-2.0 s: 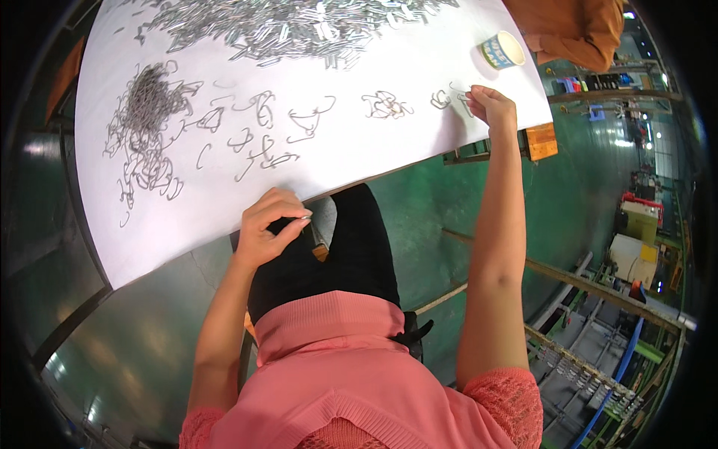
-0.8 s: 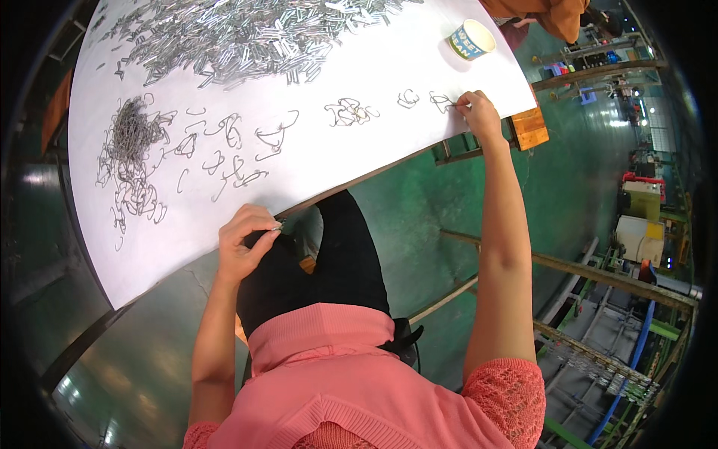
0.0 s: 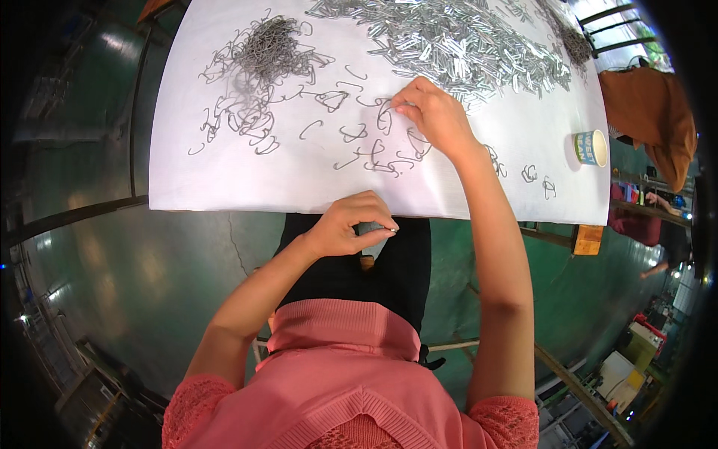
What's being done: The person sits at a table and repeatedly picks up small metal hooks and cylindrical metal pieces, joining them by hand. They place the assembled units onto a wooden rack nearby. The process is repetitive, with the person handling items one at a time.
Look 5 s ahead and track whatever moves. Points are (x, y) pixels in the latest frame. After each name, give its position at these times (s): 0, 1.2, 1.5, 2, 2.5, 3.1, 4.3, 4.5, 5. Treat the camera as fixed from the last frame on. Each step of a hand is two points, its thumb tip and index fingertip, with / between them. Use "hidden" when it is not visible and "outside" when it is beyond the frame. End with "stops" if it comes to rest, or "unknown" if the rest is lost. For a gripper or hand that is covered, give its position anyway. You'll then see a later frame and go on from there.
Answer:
curved metal hook: (385, 117) (385, 117) (388, 113) (387, 115) (548, 167) (547, 187) stops
right hand: (401, 114)/(397, 110) (407, 98)/(404, 94) (405, 104)/(402, 100) (407, 109)/(409, 106) (545, 174)/(547, 176) (463, 153)/(462, 143) (314, 118)/(304, 103) (333, 121)/(325, 113) (306, 154)/(294, 141)

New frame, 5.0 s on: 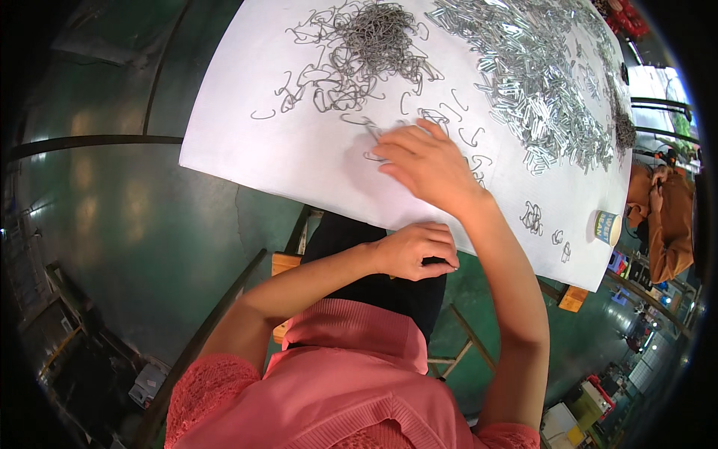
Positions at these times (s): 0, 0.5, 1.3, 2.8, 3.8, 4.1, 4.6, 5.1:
small metal sleeves: (455, 268) (454, 268) (455, 263) hidden (444, 259) (449, 262) (454, 265) (454, 266)
curved metal hook: (404, 102) (407, 106) (412, 114) hidden (548, 243) stops
curved metal hook: hidden hidden hidden hidden hidden (394, 140) (394, 140) (368, 146)
left hand: (448, 270)/(452, 268) (447, 271)/(453, 267) (448, 266)/(453, 262) (435, 263)/(448, 252) (437, 260)/(444, 257) (441, 265)/(447, 261) (445, 268)/(452, 264) (446, 270)/(451, 266)
right hand: (390, 163)/(381, 145) (418, 101)/(414, 96) (424, 115)/(424, 115) (349, 118)/(361, 115) (512, 208)/(515, 202) (421, 165)/(421, 157) (421, 154)/(414, 145) (412, 146)/(396, 139)

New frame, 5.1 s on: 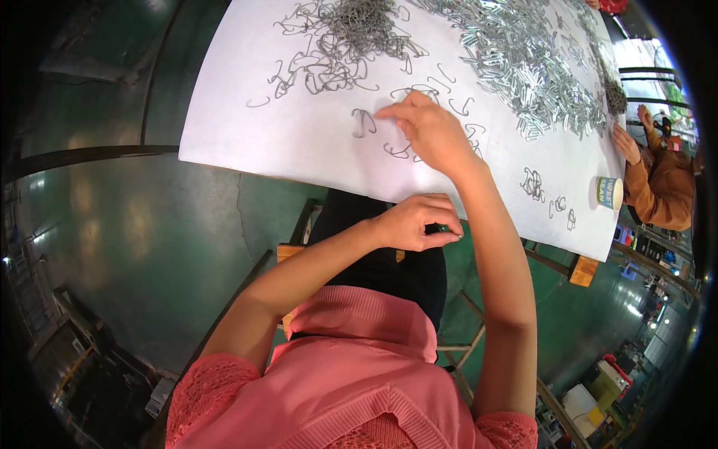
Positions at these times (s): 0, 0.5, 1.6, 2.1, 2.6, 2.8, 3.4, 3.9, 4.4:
small metal sleeves: (459, 236) (460, 237) (470, 227) (475, 239) (498, 234) (501, 246) (501, 244) (493, 250) (474, 247)
curved metal hook: (361, 122) (345, 126) stops
curved metal hook: (401, 92) (404, 91) (497, 154) (516, 251) (520, 239) (528, 247) hidden hidden hidden
small metal sleeve: hidden hidden hidden hidden hidden hidden (478, 80) (514, 232) (511, 258)
left hand: (452, 241)/(456, 236) (453, 241)/(457, 237) (462, 229)/(468, 223) (477, 237)/(483, 227) (480, 237)/(500, 220) (482, 158)/(492, 144) (473, 84)/(472, 80) (508, 239)/(505, 232) (497, 263)/(505, 255)
right hand: (405, 121)/(388, 115) (424, 97)/(420, 93) (499, 162)/(495, 154) (511, 254)/(507, 245) (510, 241)/(509, 237) (513, 249)/(516, 247) (504, 250)/(509, 247) (497, 257)/(502, 253) (489, 263)/(499, 258)

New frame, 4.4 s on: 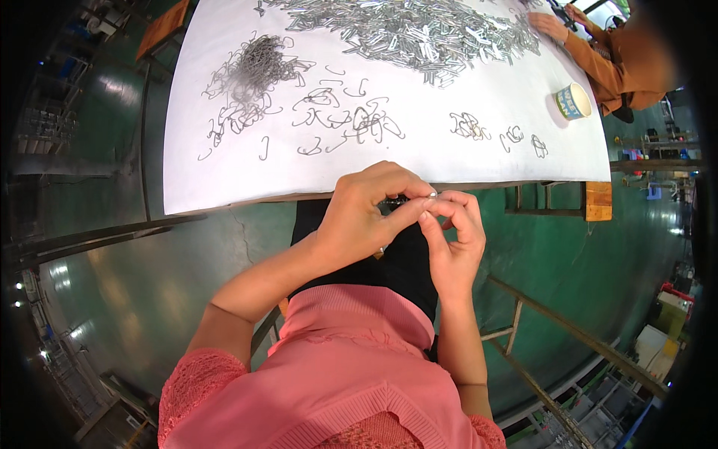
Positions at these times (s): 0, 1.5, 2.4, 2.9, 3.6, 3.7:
curved metal hook: hidden (437, 130) (502, 241) (543, 215) (634, 205) (635, 203)
small metal sleeve: (432, 194) (436, 241) (493, 221) (531, 216) (621, 209) (622, 206)
left hand: (418, 205)/(423, 193) (427, 246)/(434, 238) (483, 227)/(493, 213) (526, 221)/(535, 204) (612, 215)/(618, 206) (613, 214)/(619, 205)
right hand: (421, 211)/(430, 202) (442, 133)/(442, 131) (511, 254)/(529, 233) (559, 244)/(572, 229) (651, 242)/(666, 235) (649, 236)/(662, 229)

